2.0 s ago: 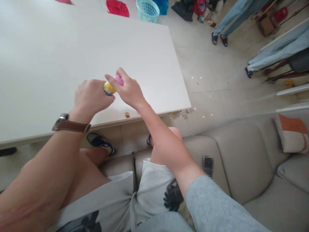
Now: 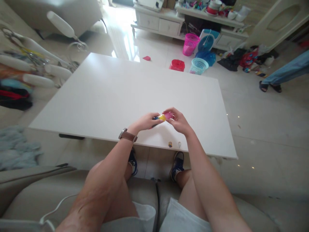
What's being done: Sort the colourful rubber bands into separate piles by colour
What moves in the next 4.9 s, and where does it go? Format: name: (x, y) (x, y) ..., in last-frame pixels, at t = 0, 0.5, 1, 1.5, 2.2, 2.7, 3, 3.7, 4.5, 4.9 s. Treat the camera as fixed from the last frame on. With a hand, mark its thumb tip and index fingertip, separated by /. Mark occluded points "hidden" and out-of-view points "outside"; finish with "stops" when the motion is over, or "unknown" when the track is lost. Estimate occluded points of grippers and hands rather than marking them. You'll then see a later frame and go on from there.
clear plastic bottle: (159, 119) (140, 118) (144, 106) (149, 104) (138, 103) (137, 104) (136, 103) (140, 101) stops
pink bottle cap: (168, 116) (160, 103) (159, 111) (156, 110) (152, 108) stops
bunch of colourful rubber bands: (159, 119) (140, 118) (144, 106) (149, 104) (138, 103) (137, 104) (136, 103) (140, 101) stops
left hand: (165, 121)/(161, 123) (146, 110)/(146, 118) (146, 105)/(141, 99) (133, 105)/(131, 104) (131, 114)/(134, 105) (133, 116)/(136, 106) (133, 115)/(136, 106) (132, 106)/(131, 104) (133, 106)/(133, 105) (133, 107)/(134, 106)
right hand: (164, 119)/(164, 114) (158, 109)/(160, 103) (159, 115)/(159, 110) (147, 108)/(152, 103) (135, 105)/(138, 98) (135, 106)/(138, 97) (134, 106)/(137, 98) (138, 99)/(146, 97) (136, 102)/(145, 98) (136, 103)/(144, 96)

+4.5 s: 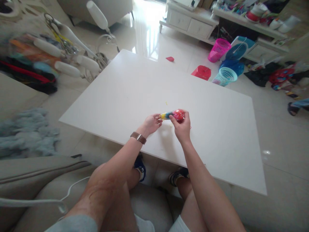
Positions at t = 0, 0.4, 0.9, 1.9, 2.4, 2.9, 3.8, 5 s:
clear plastic bottle: (172, 116) (173, 115) (177, 115) (182, 113) (180, 116) (182, 114) (167, 114) (178, 113)
bunch of colourful rubber bands: (172, 116) (173, 115) (177, 115) (182, 113) (180, 116) (182, 114) (167, 114) (178, 113)
left hand: (161, 115)/(161, 115) (160, 116)/(162, 115) (165, 113)/(166, 115) (160, 117)/(162, 115) (170, 117)/(167, 120) (164, 116)/(164, 116) (168, 118)/(171, 114) (171, 119)/(172, 113)
right hand: (171, 115)/(178, 111) (170, 116)/(178, 109) (178, 112)/(183, 113) (181, 111)/(188, 111) (182, 110)/(185, 113) (183, 111)/(190, 111) (167, 121)/(171, 102) (183, 110)/(184, 109)

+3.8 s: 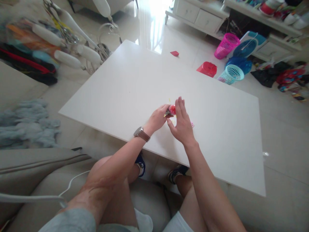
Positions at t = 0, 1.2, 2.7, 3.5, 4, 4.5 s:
clear plastic bottle: (170, 111) (183, 110) stops
bunch of colourful rubber bands: (170, 111) (183, 110) stops
left hand: (172, 116)/(174, 111) (174, 117)/(176, 111) (172, 111)/(171, 111) (171, 108)/(175, 106) (174, 112)/(173, 109) (173, 111)/(172, 109)
right hand: (170, 118)/(177, 98) (188, 108)/(189, 106) (195, 107)/(192, 109) (193, 107)/(191, 110) (191, 107)/(189, 111) (189, 108)/(188, 112)

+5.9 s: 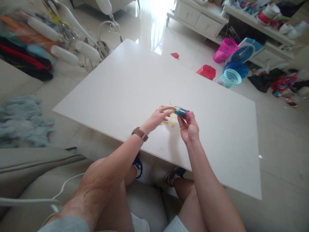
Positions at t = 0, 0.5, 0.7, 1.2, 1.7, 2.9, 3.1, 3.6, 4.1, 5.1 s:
left hand: (173, 111)/(175, 109) (175, 113)/(170, 113) (173, 112)/(169, 110) (174, 111)/(175, 110) (176, 114)/(170, 114) (172, 114)/(166, 111) (171, 114)/(168, 110) (176, 120)/(177, 117) (170, 113)/(168, 108) (175, 118)/(176, 115)

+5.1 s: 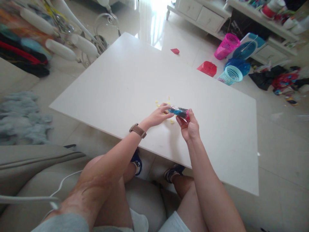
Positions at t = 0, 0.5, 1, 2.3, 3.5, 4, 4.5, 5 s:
clear plastic bottle: (181, 112) (184, 112) (182, 112) (182, 112) (178, 111) (173, 109) (173, 110) (176, 112)
bunch of colourful rubber bands: (180, 112) (182, 112) (182, 112) (181, 112) (174, 111) (172, 110) (172, 111) (175, 112)
left hand: (175, 115)/(176, 112) (168, 110)/(166, 108) (176, 116)/(178, 111) (172, 115)/(172, 113) (172, 118)/(175, 107) (171, 114)/(173, 108) (172, 115)/(174, 111) (173, 116)/(177, 109)
right hand: (190, 107)/(187, 111) (193, 107)/(192, 113) (193, 107)/(188, 112) (191, 108)/(190, 112) (177, 114)/(185, 105) (171, 119)/(185, 98) (173, 118)/(181, 99) (175, 114)/(180, 108)

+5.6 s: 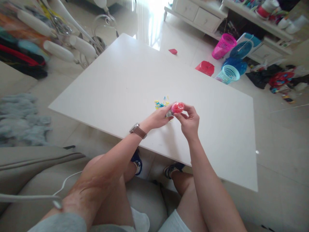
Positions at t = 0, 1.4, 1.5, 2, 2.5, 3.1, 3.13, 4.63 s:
clear plastic bottle: (176, 109) (188, 106) (185, 108) (187, 107) (188, 105) (186, 107) (186, 107) (183, 108)
bunch of colourful rubber bands: (174, 110) (167, 113) (167, 113) (167, 114) (169, 115) stops
left hand: (173, 117)/(180, 108) (163, 111)/(168, 109) (163, 111)/(167, 109) (164, 113)/(167, 110) (165, 114)/(167, 110) (174, 109)/(174, 110) (174, 109)/(175, 110) (176, 114)/(179, 109)
right hand: (174, 113)/(180, 105) (186, 108)/(196, 104) (184, 108)/(194, 104) (186, 108)/(196, 104) (188, 107)/(199, 104) (197, 104)/(196, 108) (198, 104)/(196, 108) (192, 105)/(194, 109)

